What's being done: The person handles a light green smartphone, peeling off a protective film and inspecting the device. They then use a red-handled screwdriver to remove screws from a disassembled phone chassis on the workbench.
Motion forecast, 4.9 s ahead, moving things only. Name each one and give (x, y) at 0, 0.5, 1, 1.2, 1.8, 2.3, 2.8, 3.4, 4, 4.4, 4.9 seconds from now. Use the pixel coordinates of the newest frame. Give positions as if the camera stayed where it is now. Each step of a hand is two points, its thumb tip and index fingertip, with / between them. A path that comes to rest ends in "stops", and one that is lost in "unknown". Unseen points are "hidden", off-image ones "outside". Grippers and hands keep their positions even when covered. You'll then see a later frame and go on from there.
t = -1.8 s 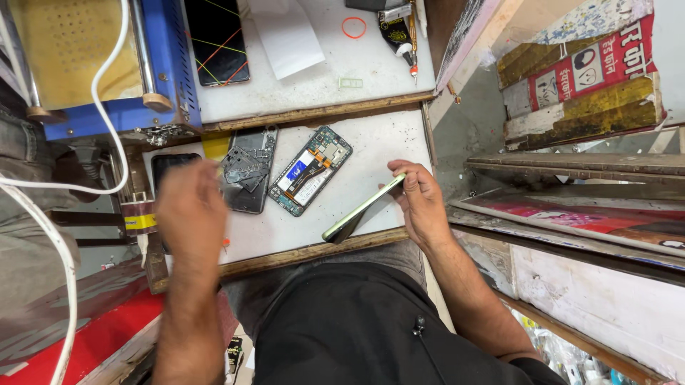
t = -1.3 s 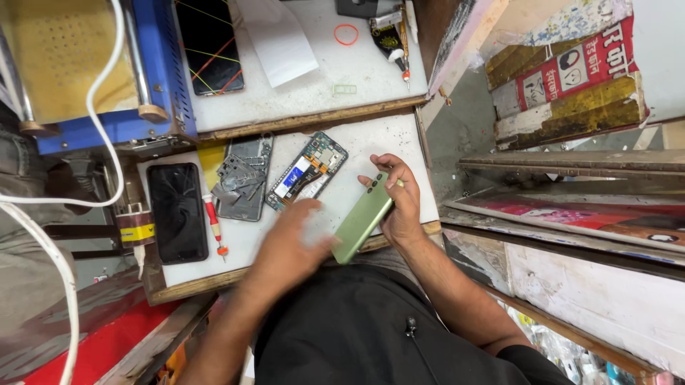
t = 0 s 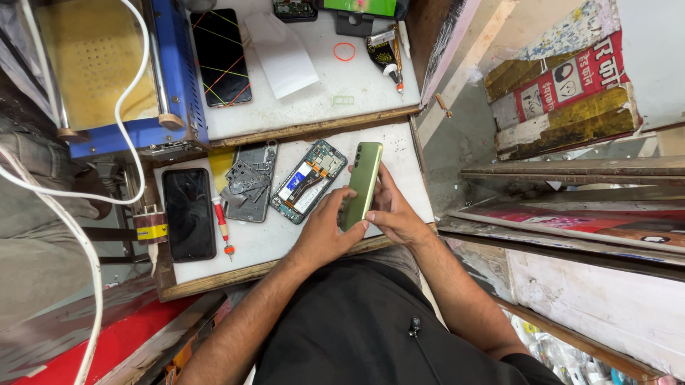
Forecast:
light green phone back cover: (362, 186) (360, 186) (366, 183) (370, 180) (377, 177) (374, 179) (370, 183) (372, 183) (376, 185) (364, 179) (357, 180)
smartphone body with dark inner frame: (364, 187) (362, 188) (368, 184) (372, 181) (379, 180) (377, 181) (373, 184) (374, 191) (377, 192) (365, 182) (359, 183)
left hand: (366, 225)/(352, 191) (365, 228)/(353, 186) (364, 244)/(359, 190) (351, 235)/(357, 191) (352, 230)/(362, 188) (352, 230)/(361, 187) (350, 234)/(353, 193) (352, 235)/(352, 198) (348, 236)/(354, 197) (348, 212)/(353, 171) (345, 209)/(351, 165)
right hand: (368, 217)/(368, 157) (369, 218)/(365, 161) (376, 205)/(370, 160) (373, 202)/(378, 158) (376, 198)/(389, 161) (373, 203)/(387, 160) (364, 208)/(383, 163) (367, 216)/(389, 161) (362, 213)/(401, 149) (344, 222)/(378, 157) (346, 228)/(368, 162)

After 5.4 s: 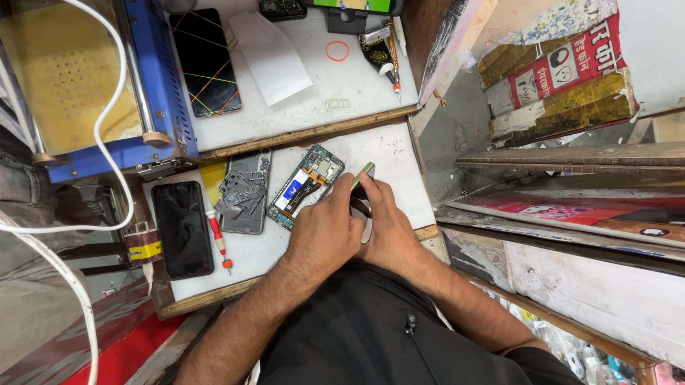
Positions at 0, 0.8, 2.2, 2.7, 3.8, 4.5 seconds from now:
light green phone back cover: (359, 182) (366, 204) (367, 192) (369, 192) (348, 197) (328, 187)
smartphone body with dark inner frame: (362, 190) (369, 207) (374, 204) (376, 208) (378, 203) (381, 204)
left hand: (348, 219)/(345, 178) (377, 227)/(368, 173) (371, 200)/(367, 162) (376, 207)/(367, 168) (350, 187)/(345, 162) (319, 182)/(310, 148)
right hand: (346, 242)/(365, 172) (365, 241)/(386, 167) (369, 230)/(383, 155) (386, 173)/(377, 160) (405, 158)/(383, 151) (408, 167)/(398, 152)

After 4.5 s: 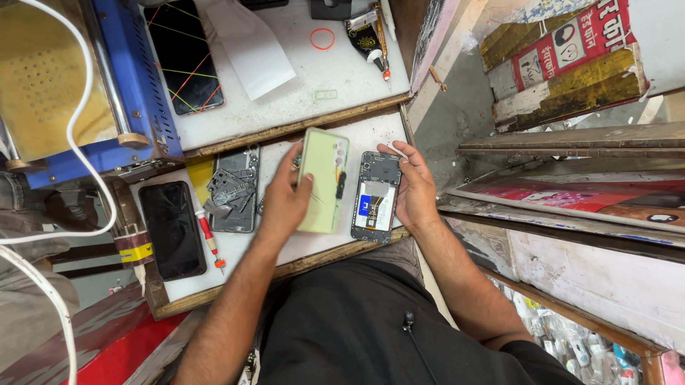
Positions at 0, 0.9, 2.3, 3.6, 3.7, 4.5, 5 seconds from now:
light green phone back cover: (321, 181) (269, 71) (281, 74) stops
smartphone body with dark inner frame: (376, 197) (373, 197) (365, 176) (339, 195) stops
red-handled screwdriver: (209, 237) (209, 237) (209, 237) (200, 230) (203, 226) (301, 185) (301, 182)
left hand: (311, 176)/(300, 142) (326, 96)/(324, 86) (256, 226)/(247, 212) (221, 230)/(193, 217) (222, 227)/(195, 209) (310, 179)/(303, 159) (308, 178)/(299, 156)
right hand: (402, 157)/(392, 143) (387, 170)/(399, 133) (383, 155)/(382, 134) (354, 197)/(353, 151) (356, 210)/(347, 159) (349, 207)/(342, 191) (349, 207)/(342, 192)

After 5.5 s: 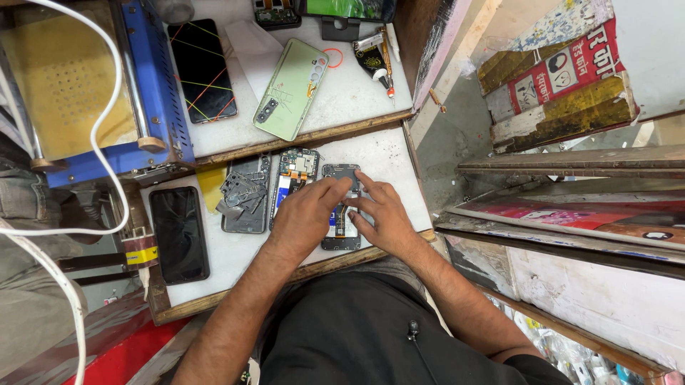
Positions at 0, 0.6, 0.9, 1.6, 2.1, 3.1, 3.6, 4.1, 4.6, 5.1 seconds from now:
red-handled screwdriver: hidden hidden hidden hidden (334, 187) (279, 188) (279, 194) (306, 164) (308, 163) hidden
left hand: (327, 196)/(343, 179) (327, 185)/(326, 171) (327, 190)/(325, 177) (337, 184)/(325, 173) (334, 179)/(321, 166) (297, 184)/(278, 167) (294, 191)/(275, 171) (318, 161)/(304, 137) (317, 163)/(304, 141) (330, 167)/(336, 144)
right hand: (352, 217)/(346, 202) (353, 214)/(345, 200) (354, 211)/(348, 198) (338, 193)/(342, 187) (335, 193)/(337, 182) (326, 190)/(329, 186) (296, 128)/(301, 123) (339, 133)/(339, 125) (355, 164)/(351, 156) (353, 167)/(349, 159)

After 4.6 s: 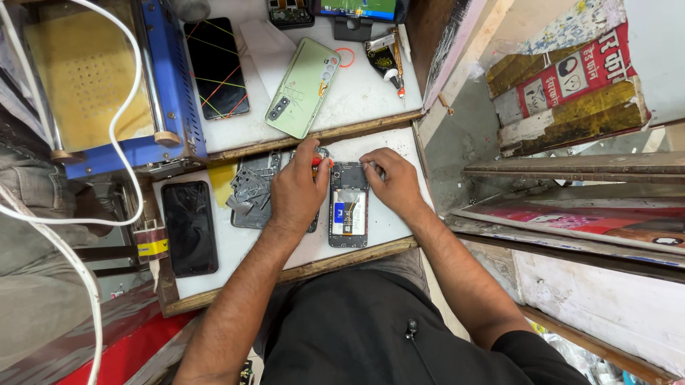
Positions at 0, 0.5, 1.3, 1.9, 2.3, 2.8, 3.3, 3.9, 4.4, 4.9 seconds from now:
red-handled screwdriver: (318, 160) hidden hidden hidden hidden hidden (336, 159) (325, 156) (315, 154) (285, 185)
left hand: (326, 162)/(315, 139) (339, 166)/(346, 143) (343, 157)/(337, 147) (341, 161)/(349, 147) (347, 151)/(337, 141) (344, 155)/(338, 142) (342, 152)/(339, 137) (342, 154)/(332, 142) (334, 146)/(316, 138) (301, 180)/(282, 169)
right hand: (364, 163)/(361, 156) (362, 166)/(358, 158) (361, 166)/(357, 160) (359, 166)/(356, 159) (359, 165)/(355, 158) (355, 166)/(348, 158) (346, 164)/(337, 155) (347, 163)/(335, 153) (342, 168)/(337, 160) (335, 167)/(340, 166)

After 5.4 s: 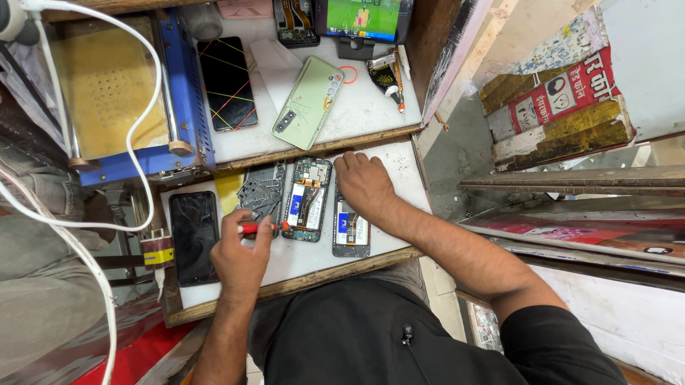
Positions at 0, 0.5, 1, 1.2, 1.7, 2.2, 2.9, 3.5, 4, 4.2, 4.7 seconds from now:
red-handled screwdriver: (255, 228) (235, 241) (241, 246) (232, 245) (200, 221) (196, 228) (197, 221) (198, 237) (202, 236) (272, 232) (343, 185)
black smartphone: (194, 237) (194, 237) (194, 237) (194, 237) (194, 228) (194, 227) (189, 220) (190, 222) (195, 226) stops
left hand: (267, 220)/(248, 213) (244, 236)/(217, 223) (247, 240)/(224, 220) (240, 240)/(223, 218) (223, 225)/(185, 211) (224, 236)/(176, 213) (223, 229)/(177, 207) (224, 240)/(176, 221) (229, 236)/(193, 220) (275, 241)/(275, 219) (354, 183)/(347, 164)
right hand: (348, 180)/(346, 169) (332, 163)/(340, 156) (299, 110)/(310, 108) (304, 113)/(314, 113) (407, 167)/(405, 163) (409, 182)/(406, 179) (405, 187)/(404, 184) (405, 189)/(403, 186) (404, 191)/(401, 188) (392, 194)/(389, 191) (366, 206)/(363, 185)

